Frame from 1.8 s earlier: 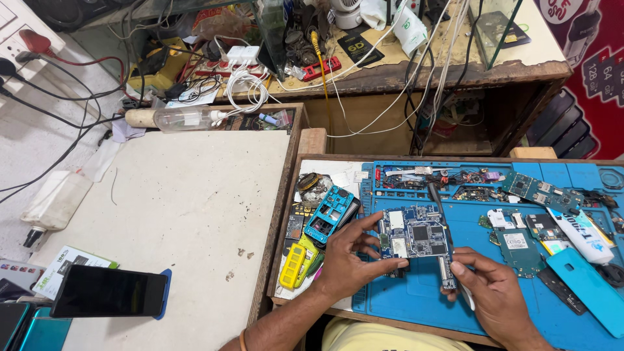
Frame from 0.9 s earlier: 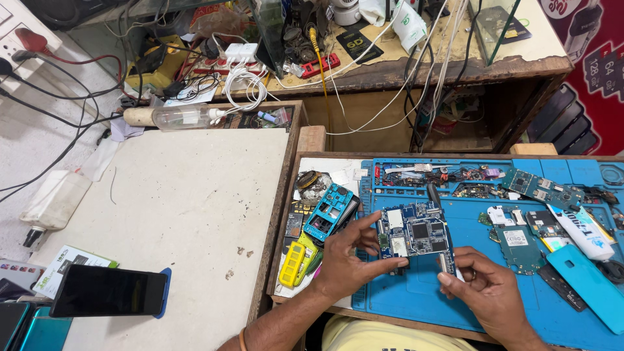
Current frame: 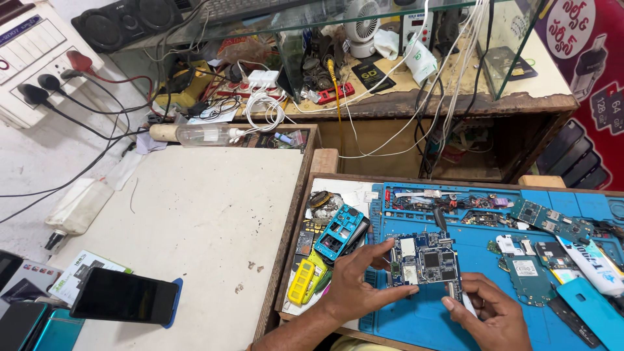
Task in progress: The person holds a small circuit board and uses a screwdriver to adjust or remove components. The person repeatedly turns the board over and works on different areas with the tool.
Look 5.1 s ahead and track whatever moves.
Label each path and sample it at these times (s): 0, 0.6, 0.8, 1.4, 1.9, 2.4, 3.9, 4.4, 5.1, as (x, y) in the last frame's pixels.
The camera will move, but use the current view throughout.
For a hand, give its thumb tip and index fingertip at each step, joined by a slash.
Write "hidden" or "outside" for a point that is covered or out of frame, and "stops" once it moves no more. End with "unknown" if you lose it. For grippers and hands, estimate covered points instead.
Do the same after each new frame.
left hand: (412, 296)/(395, 240) (414, 299)/(390, 245) (413, 296)/(391, 241) (412, 294)/(390, 239) (413, 290)/(394, 233) (410, 286)/(390, 228) (406, 292)/(389, 238) (406, 290)/(385, 240) (413, 305)/(392, 259)
right hand: (449, 303)/(451, 288) (453, 297)/(456, 292) (455, 297)/(454, 293) (453, 296)/(453, 292) (452, 298)/(452, 293) (455, 296)/(453, 296) (458, 287)/(448, 295) (460, 292)/(451, 298) (455, 292)/(451, 293)

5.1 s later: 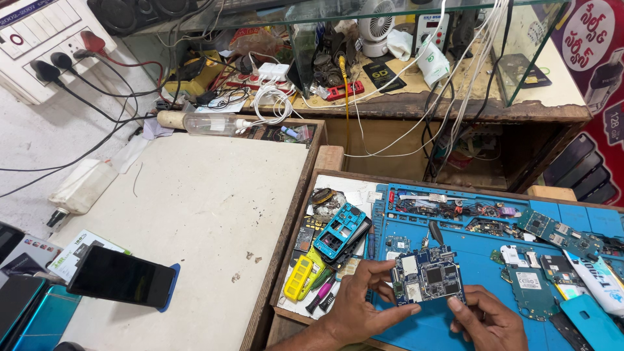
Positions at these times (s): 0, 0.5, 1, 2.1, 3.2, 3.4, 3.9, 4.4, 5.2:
blue circuit board: (428, 276) (425, 267) (424, 265) (427, 266) (417, 268) (418, 269) (415, 272) stops
black and white toothbrush: (458, 279) (455, 281) (454, 284) (454, 282) (445, 284) (447, 285) (444, 285) (442, 285) (439, 282)
left hand: (412, 311)/(394, 262) (407, 300)/(390, 244) (402, 290)/(391, 238) (397, 281)/(394, 247) (379, 256)/(388, 248) (381, 257)/(388, 249) (388, 262)/(384, 252) (388, 266)/(382, 260) (387, 262)/(376, 255)
right hand: (456, 301)/(452, 302) (463, 300)/(452, 305) (457, 304)/(446, 305) (451, 309)/(444, 309) (451, 307)/(442, 306) (450, 307)/(442, 307) (445, 307)/(441, 309) (444, 306)/(439, 311) (440, 307)/(439, 310)

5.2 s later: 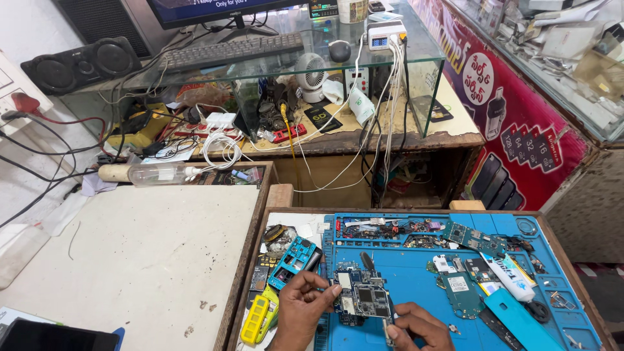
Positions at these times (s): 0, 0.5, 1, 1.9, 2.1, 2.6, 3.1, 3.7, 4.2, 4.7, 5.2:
left hand: (336, 288)/(327, 284) (334, 289)/(332, 282) (326, 283)/(329, 268) (329, 284)/(333, 277) (328, 283)/(340, 284) (325, 281)/(336, 288) (324, 282)/(337, 287) (333, 286)/(345, 283) (336, 290)/(347, 286) (334, 287)/(343, 295) (329, 285)/(337, 293)
right hand: (392, 326)/(393, 328) (387, 330)/(391, 329) (389, 317)/(388, 319) (387, 323)/(392, 329) (387, 323)/(391, 326) (389, 317)/(393, 313) (397, 321)/(405, 314) (400, 314)/(403, 292) (399, 317)/(403, 289) (402, 319)/(401, 295) (399, 324)/(395, 310)

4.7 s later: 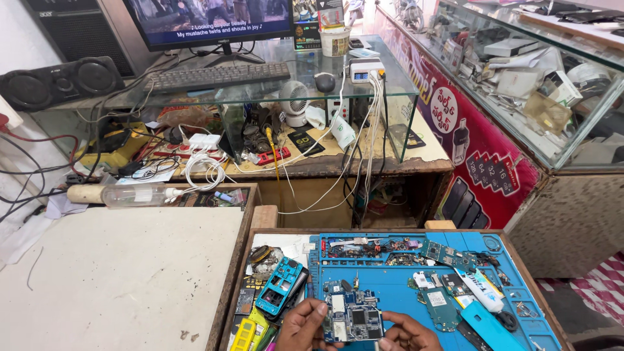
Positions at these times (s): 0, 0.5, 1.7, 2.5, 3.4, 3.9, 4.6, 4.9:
blue circuit board: (354, 317) (347, 315) (349, 307) (359, 326) (354, 327) (353, 329) (359, 332) (357, 333)
black and white toothbrush: (380, 323) (379, 327) (404, 314) stops
left hand: (322, 305)/(331, 312) (317, 304)/(324, 311) (320, 305)/(323, 294) (332, 316)/(333, 310) (329, 315)/(327, 308) (328, 315)/(327, 307) (330, 318)/(327, 314) (329, 317)/(326, 315)
right hand: (386, 335)/(384, 312) (384, 340)/(379, 327) (412, 329)/(403, 303) (384, 332)/(379, 335) (370, 350)/(371, 340) (372, 345)/(371, 335) (380, 338)/(376, 335) (377, 340)/(374, 336)

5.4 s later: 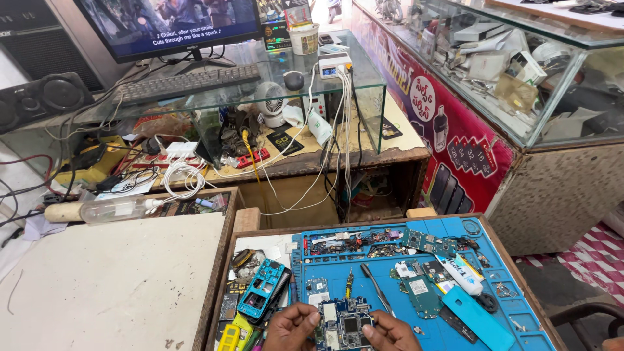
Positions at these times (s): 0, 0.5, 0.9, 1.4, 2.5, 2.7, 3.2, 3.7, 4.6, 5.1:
blue circuit board: (345, 324) (345, 322) (345, 321) (346, 317) (318, 289) (321, 288) (325, 287) (327, 286) (325, 288) (338, 307)
black and white toothbrush: (386, 304) (386, 304) (386, 304) (386, 304) (384, 283) (383, 285) (370, 317) (347, 321) (371, 291) (394, 276)
left hand: (317, 316)/(320, 315) (313, 310)/(320, 317) (314, 312)/(317, 318) (320, 319)/(326, 318) (300, 302)/(304, 294) (302, 304)/(307, 293) (309, 307)/(311, 290) (310, 308)/(313, 294) (308, 309)/(314, 293) (315, 316)/(323, 303)
right hand: (368, 325)/(360, 319) (367, 323)/(358, 318) (367, 324)/(358, 316) (369, 321)/(360, 318) (392, 301)/(387, 279) (391, 302)/(389, 280) (368, 326)/(360, 304) (365, 336)/(353, 315) (378, 317)/(369, 292) (393, 305)/(384, 289)

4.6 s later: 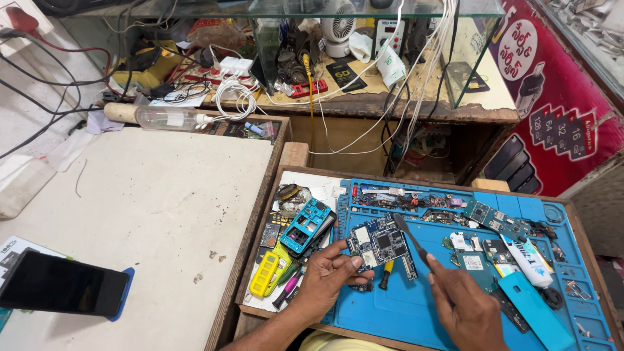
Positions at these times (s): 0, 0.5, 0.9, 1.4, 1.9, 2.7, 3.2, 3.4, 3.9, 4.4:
blue circuit board: (378, 243) (390, 265) (405, 292) (402, 287) (404, 287) (409, 293) (393, 268) (391, 267) (392, 267) (398, 262)
black and white toothbrush: (424, 256) (454, 248) (425, 265) (424, 261) (425, 261) (427, 265) (417, 281) (416, 281) (417, 280) (421, 275)
left hand: (358, 259)/(364, 245) (364, 268)/(372, 257) (375, 293)/(384, 273) (373, 289)/(380, 273) (373, 290)/(382, 273) (377, 300)/(386, 282) (363, 272)/(359, 239) (362, 268)/(359, 248) (360, 268)/(365, 250) (371, 283)/(369, 249)
right hand: (430, 286)/(427, 259) (450, 278)/(443, 259) (436, 279)/(426, 279) (433, 285)/(421, 280) (428, 291)/(419, 283) (441, 293)/(427, 284) (414, 295)/(411, 296) (412, 298)/(409, 296) (408, 297)/(406, 295) (421, 288)/(414, 292)

